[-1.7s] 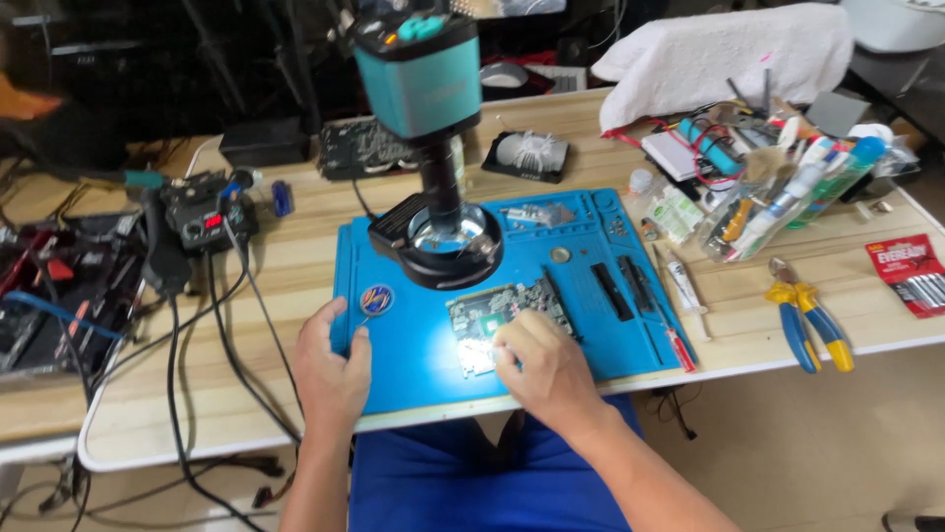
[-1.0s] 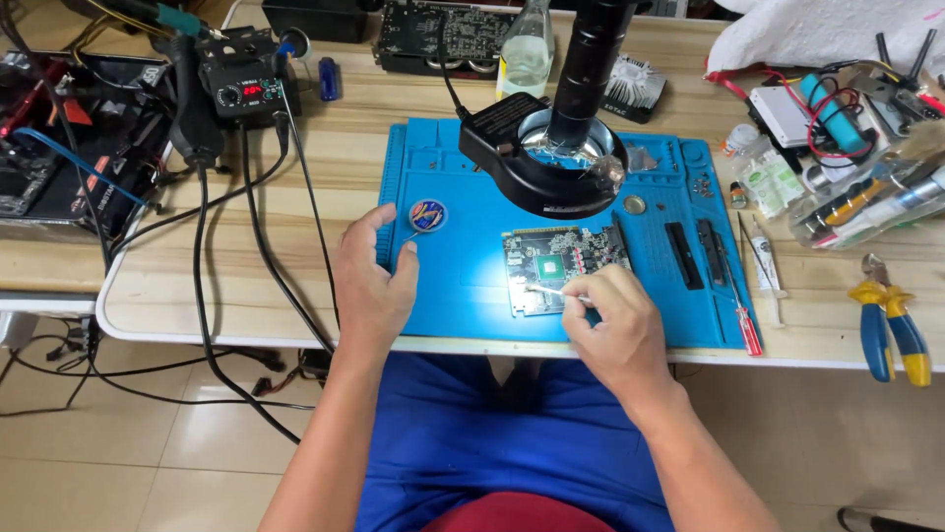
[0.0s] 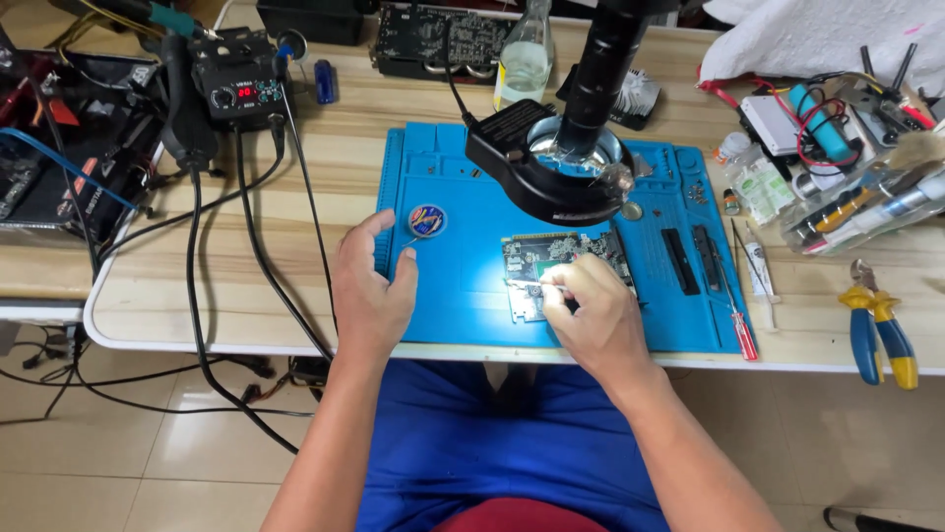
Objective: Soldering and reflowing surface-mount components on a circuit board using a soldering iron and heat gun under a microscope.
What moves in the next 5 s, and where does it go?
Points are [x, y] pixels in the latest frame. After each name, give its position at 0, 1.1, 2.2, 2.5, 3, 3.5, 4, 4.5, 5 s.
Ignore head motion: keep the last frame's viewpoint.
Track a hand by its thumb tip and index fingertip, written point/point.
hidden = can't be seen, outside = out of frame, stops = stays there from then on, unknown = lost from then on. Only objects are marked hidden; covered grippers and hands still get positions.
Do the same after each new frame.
white cotton swab: [537, 285] [560, 291] [556, 298] [557, 287] [557, 281] [556, 285] [562, 287] [561, 293] [555, 296]
right hand: [554, 286]/[554, 288] [571, 292]/[570, 301] [574, 292]/[577, 309] [585, 285]/[589, 307] [580, 285]/[579, 298] [580, 288]/[578, 298] [591, 288]/[593, 309] [586, 296]/[590, 315] [581, 303]/[584, 314]

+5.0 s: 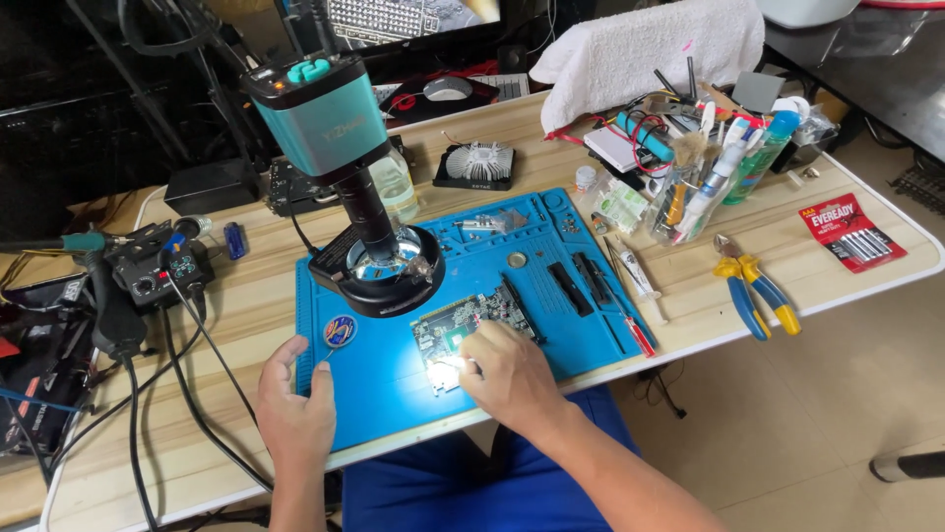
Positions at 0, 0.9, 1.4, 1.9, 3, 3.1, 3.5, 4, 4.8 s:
white cotton swab: [461, 364] [466, 366] [471, 356] [461, 368] [446, 362] [458, 343] [560, 298] hidden hidden
left hand: [319, 365]/[302, 339] [319, 365]/[300, 338] [323, 367]/[301, 340] [318, 367]/[297, 341] [314, 370]/[296, 342] [315, 369]/[297, 342] [343, 367]/[341, 343] stops
right hand: [487, 361]/[488, 371] [487, 354]/[493, 373] [485, 358]/[479, 356] [470, 366]/[466, 367] [461, 360]/[453, 363] [475, 345]/[468, 347] [576, 301]/[566, 292] [518, 321]/[530, 313] [536, 323]/[529, 309]

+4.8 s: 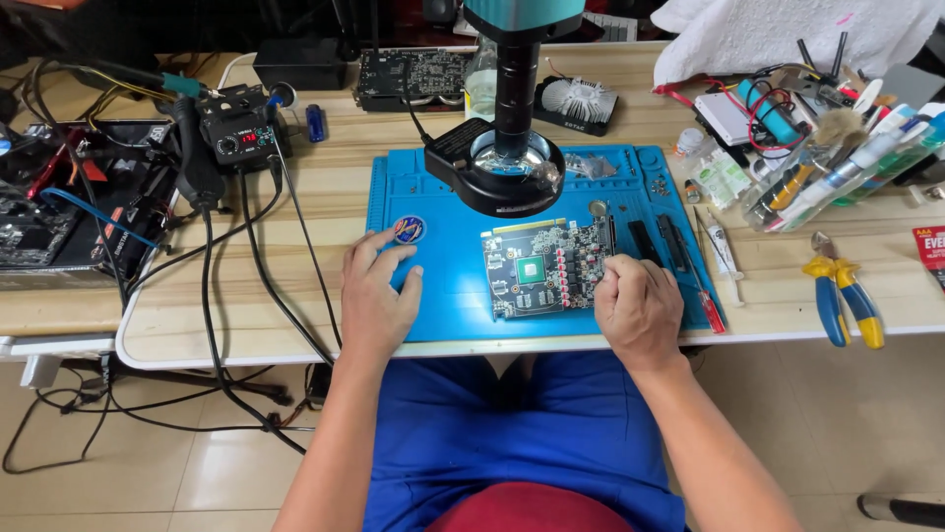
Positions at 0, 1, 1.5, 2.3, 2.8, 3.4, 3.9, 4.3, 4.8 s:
left hand: [415, 268]/[414, 250] [589, 354]/[589, 349] [579, 348]/[575, 349] [548, 347]/[544, 308] [547, 337]/[538, 313] [462, 282]/[463, 270] [428, 255]/[423, 220] [389, 228]/[402, 223] [400, 234]/[414, 224]
right hand: [613, 272]/[609, 258] [601, 271]/[603, 265] [597, 270]/[599, 260] [563, 335]/[552, 321] [563, 334]/[555, 330] [632, 229]/[634, 228] [595, 273]/[603, 259] stops

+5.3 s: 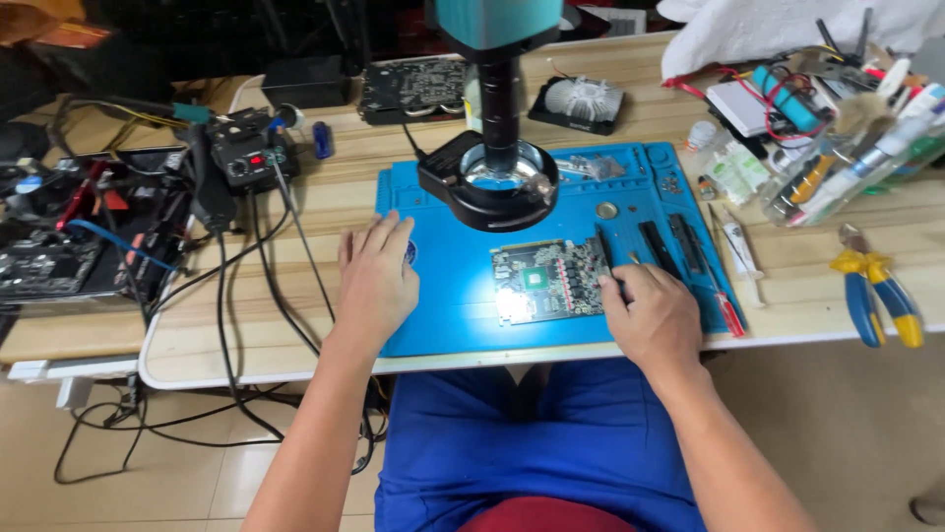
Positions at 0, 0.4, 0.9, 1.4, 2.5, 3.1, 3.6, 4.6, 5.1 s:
graphics card circuit board: [551, 281] [563, 290] [560, 284] [555, 275] [492, 283] [490, 285] [490, 287] [478, 296] [479, 285]
round desoldering wick spool: [409, 253] [360, 256] stops
left hand: [407, 265]/[411, 227] [556, 245]/[544, 216] [586, 240]/[583, 233] [591, 197]/[586, 190] [449, 236]/[450, 226] [444, 237]/[445, 230] [444, 238]/[444, 234] [427, 243]/[431, 246] [424, 244]/[427, 237]
right hand: [602, 280]/[614, 277] [618, 273]/[623, 268] [619, 274]/[625, 263] [620, 272]/[629, 247] [543, 328]/[549, 304] [540, 335]/[546, 308] [539, 336]/[544, 315] [532, 339]/[535, 322] [532, 327]/[535, 313]

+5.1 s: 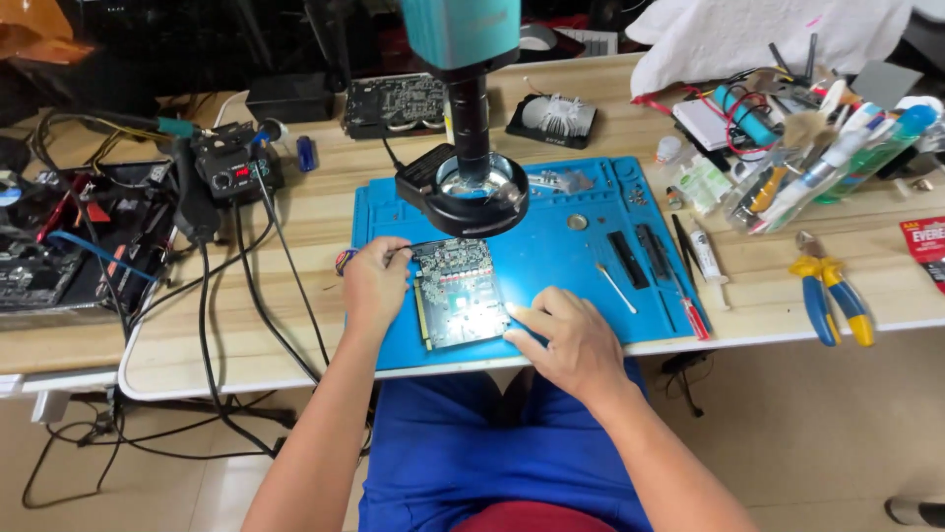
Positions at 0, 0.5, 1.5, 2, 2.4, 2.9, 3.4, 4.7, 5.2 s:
blue-handled soldering iron: [260, 139] [260, 139] [260, 139] [260, 139] [260, 139] [260, 139] [260, 139] [436, 413] [603, 357]
left hand: [406, 254]/[409, 248] [408, 252]/[407, 242] [403, 248]/[406, 238] [399, 251]/[405, 243] [397, 250]/[403, 243] [404, 262]/[394, 238] [261, 232]/[235, 220] [431, 456]/[417, 445] [363, 348]/[369, 352]
right hand: [511, 333]/[513, 319] [508, 334]/[512, 320] [507, 326]/[508, 316] [510, 327]/[509, 318] [511, 326]/[511, 318] [516, 327]/[513, 301] [517, 323]/[522, 298] [468, 422]/[494, 372] [571, 345]/[583, 320]

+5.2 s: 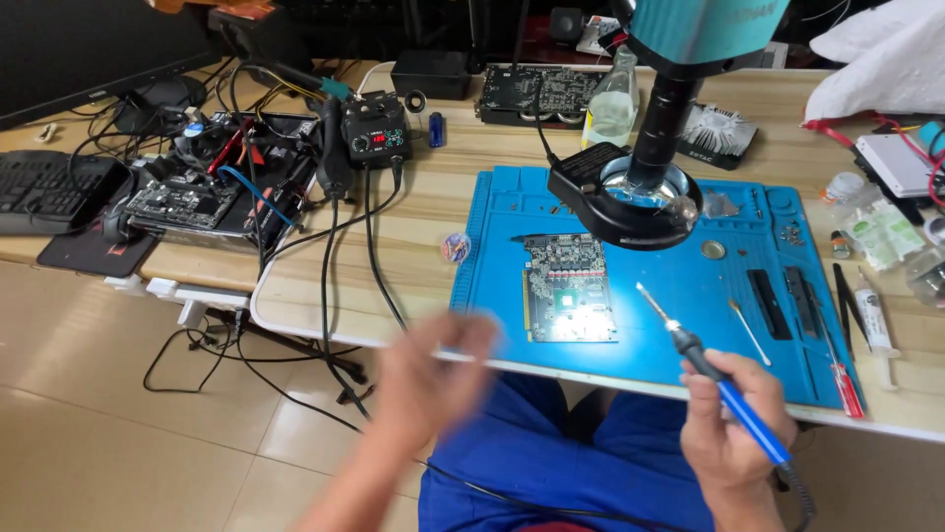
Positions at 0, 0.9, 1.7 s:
blue-handled soldering iron: [734, 402] [716, 371] [706, 376]
black hot air gun: [334, 154] [329, 139] [309, 171]
left hand: [487, 332]/[488, 337] [329, 168]/[307, 171] [310, 207]/[272, 209]
right hand: [696, 380]/[712, 356] [685, 349]/[682, 316] [671, 349]/[670, 323]

